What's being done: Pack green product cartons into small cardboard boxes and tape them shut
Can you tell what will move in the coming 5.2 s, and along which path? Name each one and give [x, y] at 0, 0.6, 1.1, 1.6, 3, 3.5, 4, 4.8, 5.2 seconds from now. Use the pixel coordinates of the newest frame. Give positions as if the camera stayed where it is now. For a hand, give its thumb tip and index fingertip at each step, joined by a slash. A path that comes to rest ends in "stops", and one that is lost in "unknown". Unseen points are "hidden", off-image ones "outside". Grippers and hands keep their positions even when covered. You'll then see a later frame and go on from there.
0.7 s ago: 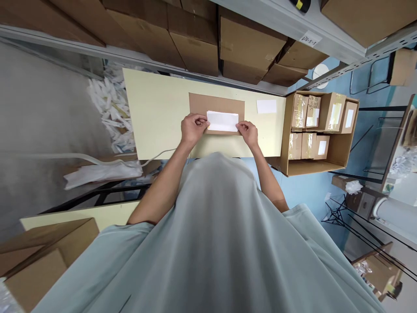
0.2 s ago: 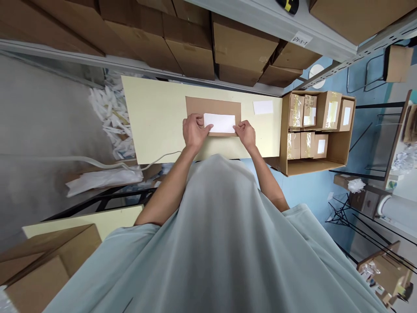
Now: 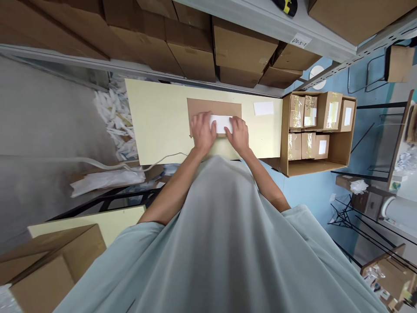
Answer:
small taped cardboard box: [214, 116] [214, 116] [214, 116] [214, 116] [213, 136] [261, 137] [327, 151] stops
white shipping label: [220, 124] [220, 124] [220, 124] [329, 152] stops
left hand: [216, 122]/[213, 114] [217, 127]/[213, 112] [222, 134]/[222, 121] [203, 142]/[180, 124] [196, 137]/[193, 133] [259, 136]/[249, 123] [335, 141]/[339, 135] [292, 155]/[289, 151] [235, 185]/[233, 173]
right hand: [225, 125]/[227, 119] [227, 125]/[230, 113] [223, 129]/[224, 118] [244, 138]/[249, 129] [237, 135]/[237, 138] [280, 147]/[276, 150] [336, 169]/[332, 166] [301, 159]/[295, 156] [251, 177]/[244, 168]

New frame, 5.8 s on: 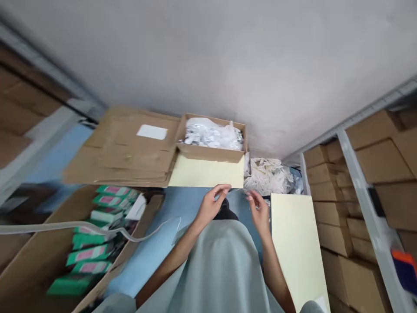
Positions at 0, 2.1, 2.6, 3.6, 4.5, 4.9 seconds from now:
green and pink product carton: hidden [60, 203] [99, 199] outside [224, 240] [293, 262]
left hand: [227, 189]/[230, 188] [66, 212]/[69, 212] [101, 206]/[105, 204] [17, 279]/[19, 280] [203, 248]/[200, 232] [276, 273]/[276, 237]
right hand: [249, 196]/[248, 191] [62, 211]/[68, 208] [86, 198]/[85, 194] outside [241, 258]/[250, 239] [310, 279]/[320, 267]

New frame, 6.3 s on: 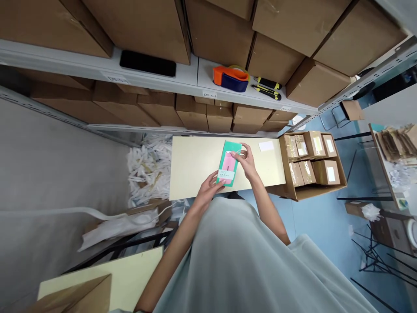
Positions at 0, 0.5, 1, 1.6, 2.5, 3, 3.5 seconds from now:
green and pink product carton: [229, 163] [236, 159] [237, 156] [232, 157] [222, 164] [224, 165] [230, 162]
left hand: [225, 180]/[221, 171] [228, 175]/[230, 174] [233, 171]/[226, 164] [219, 170]/[224, 164] [209, 177]/[214, 169] [214, 180]/[215, 172] [218, 177]/[218, 172]
right hand: [231, 153]/[238, 144] [249, 140]/[242, 137] [247, 139]/[243, 139] [243, 139]/[240, 133] [229, 145]/[229, 141] [234, 147]/[235, 144] [237, 147]/[239, 143]

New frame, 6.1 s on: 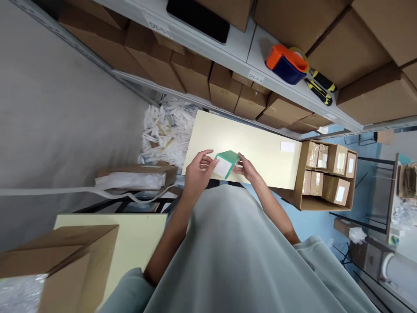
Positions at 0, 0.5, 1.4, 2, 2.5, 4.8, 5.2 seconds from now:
green and pink product carton: [226, 163] [204, 135] [204, 130] stops
left hand: [219, 159]/[214, 152] [200, 149]/[196, 150] [174, 183]/[166, 172] outside/[94, 310] outside outside outside
right hand: [236, 149]/[236, 159] [199, 118]/[208, 117] [184, 164]/[188, 153] [152, 264]/[150, 249] outside outside outside

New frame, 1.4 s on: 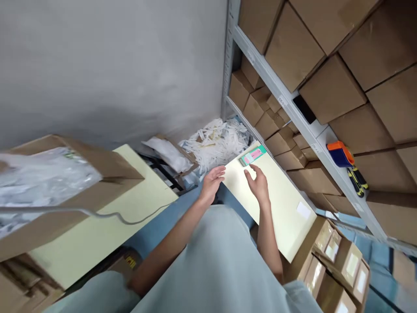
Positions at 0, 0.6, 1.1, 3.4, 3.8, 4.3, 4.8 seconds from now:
small folding cardboard box: hidden outside outside outside outside [51, 202] [231, 204]
left hand: [225, 178]/[225, 167] [114, 256]/[104, 238] outside outside outside outside [213, 219]/[213, 201]
right hand: [245, 170]/[248, 165] [178, 229]/[180, 215] outside outside outside [123, 257]/[157, 228] [275, 229]/[275, 220]

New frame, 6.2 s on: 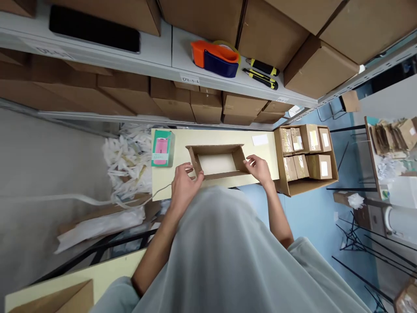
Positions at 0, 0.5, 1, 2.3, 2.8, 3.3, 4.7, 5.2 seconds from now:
small folding cardboard box: [218, 162] [230, 158] [231, 159] [230, 157] [226, 153] [228, 160] [228, 155] [225, 159]
left hand: [202, 172]/[192, 168] [212, 170]/[211, 165] [221, 162]/[215, 159] [216, 155]/[212, 153] [212, 151]/[206, 149] [212, 158]/[208, 157] [215, 151]/[212, 150] [215, 154]/[212, 153]
right hand: [244, 161]/[245, 160] [243, 159]/[244, 161] [250, 150]/[248, 157] [251, 149]/[248, 147] [247, 144]/[244, 144] [249, 154]/[246, 150] [245, 144]/[243, 153] [245, 150]/[245, 156]

